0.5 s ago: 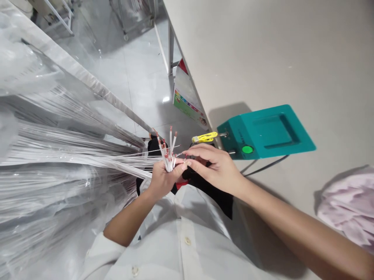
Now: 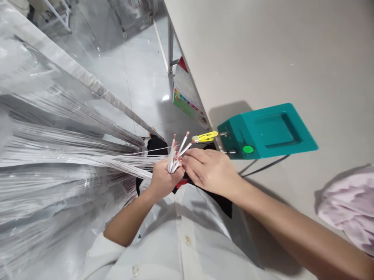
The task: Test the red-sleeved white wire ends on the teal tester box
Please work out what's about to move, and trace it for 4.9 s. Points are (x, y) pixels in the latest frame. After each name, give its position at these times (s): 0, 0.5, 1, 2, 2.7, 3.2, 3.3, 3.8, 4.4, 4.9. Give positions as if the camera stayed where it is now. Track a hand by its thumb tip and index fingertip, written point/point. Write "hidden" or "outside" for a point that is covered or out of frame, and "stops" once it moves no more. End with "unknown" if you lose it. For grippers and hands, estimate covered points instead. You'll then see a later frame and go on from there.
bundle of white wires with red-sleeved ends: (174, 161) (165, 160) (162, 159) (169, 153) (180, 144) (181, 145) (179, 144) (168, 150) (175, 162) (179, 161)
left hand: (185, 167)/(184, 173) (183, 163)/(183, 164) (178, 161)/(180, 161) (184, 157)/(181, 145) (195, 146)/(193, 135) (192, 146)/(192, 135) (192, 146)/(191, 136) (185, 151)/(184, 141) (192, 168)/(192, 154) (194, 166)/(192, 174)
right hand: (187, 162)/(184, 162) (189, 156)/(183, 155) (191, 154)/(191, 160) (208, 147)/(205, 138) (222, 132)/(216, 139) (212, 140)/(204, 125) (210, 141)/(202, 123) (201, 153)/(194, 146) (194, 163)/(193, 165) (189, 161)/(187, 163)

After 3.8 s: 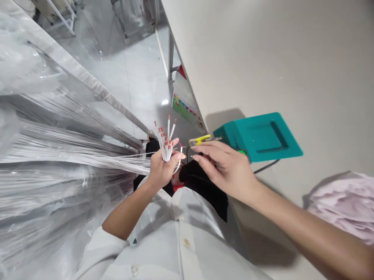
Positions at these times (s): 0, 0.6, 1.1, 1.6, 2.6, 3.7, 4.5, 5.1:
bundle of white wires with red-sleeved ends: (166, 152) (172, 163) (177, 163) (170, 160) (182, 177) (169, 164) (166, 162) (162, 161)
left hand: (183, 154)/(182, 144) (188, 170)/(189, 157) (191, 168)/(189, 176) (181, 160)/(183, 156) (181, 176)/(188, 183) (181, 166)/(180, 178) (182, 167)/(182, 167) (181, 163)/(180, 172)
right hand: (197, 156)/(191, 149) (191, 165)/(190, 167) (186, 163)/(184, 165) (188, 162)/(185, 163) (198, 177)/(201, 186) (185, 168)/(184, 165) (182, 161)/(182, 163) (182, 160)/(180, 163)

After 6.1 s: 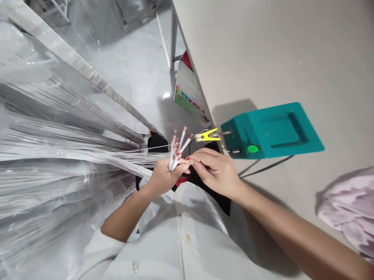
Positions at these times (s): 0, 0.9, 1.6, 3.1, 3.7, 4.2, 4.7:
bundle of white wires with red-sleeved ends: (174, 161) (174, 147) (182, 142) (174, 161) (177, 158) (175, 157) (182, 163)
left hand: (189, 164)/(188, 173) (190, 147)/(189, 136) (197, 142)/(193, 130) (193, 166)/(192, 151) (193, 163)/(191, 170) (186, 157)/(189, 155) (191, 165)/(184, 176)
right hand: (192, 160)/(186, 163) (222, 134)/(213, 130) (220, 131)/(220, 137) (192, 163)/(190, 167) (191, 154)/(190, 160) (193, 158)/(188, 161) (199, 164)/(193, 165)

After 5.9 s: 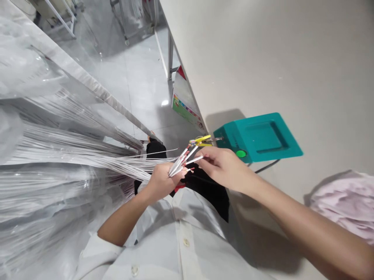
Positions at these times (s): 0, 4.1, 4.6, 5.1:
bundle of white wires with red-sleeved ends: (177, 168) (150, 172) (159, 160) (158, 166)
left hand: (185, 170)/(185, 178) (163, 164)/(166, 168) (172, 158)/(176, 162) (168, 165)/(172, 173)
right hand: (197, 158)/(195, 165) (179, 169)/(176, 173) (197, 157)/(191, 154) (170, 165)/(170, 168)

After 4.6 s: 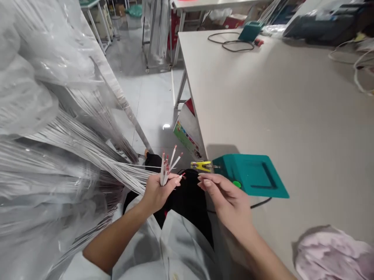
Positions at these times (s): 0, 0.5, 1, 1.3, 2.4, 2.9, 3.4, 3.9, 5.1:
left hand: (179, 177)/(181, 182) (175, 183)/(176, 193) (178, 177)/(181, 184) (180, 177)/(183, 184) (179, 178)/(185, 181) (176, 177)/(180, 179) (175, 177)/(178, 182) (177, 179)/(181, 186) (174, 176)/(176, 186)
right hand: (206, 181)/(199, 177) (179, 183)/(176, 186) (183, 173)/(179, 176) (184, 171)/(180, 175) (183, 176)/(180, 178) (191, 174)/(186, 171) (187, 178)/(185, 181) (182, 175)/(179, 177) (186, 178)/(183, 173)

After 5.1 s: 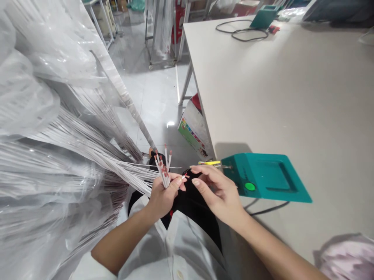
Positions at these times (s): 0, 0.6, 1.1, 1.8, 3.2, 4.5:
bundle of white wires with red-sleeved ends: (165, 179) (174, 182) (175, 181) (186, 164) (184, 163) (181, 177)
left hand: (181, 177)/(183, 187) (182, 180)/(185, 183) (187, 183)/(189, 185) (199, 171)/(198, 160) (200, 168)/(198, 159) (196, 181)/(193, 191)
right hand: (194, 180)/(191, 174) (191, 182)/(193, 188) (192, 180)/(189, 181) (225, 164)/(216, 160) (214, 169)/(211, 152) (192, 184)/(186, 177)

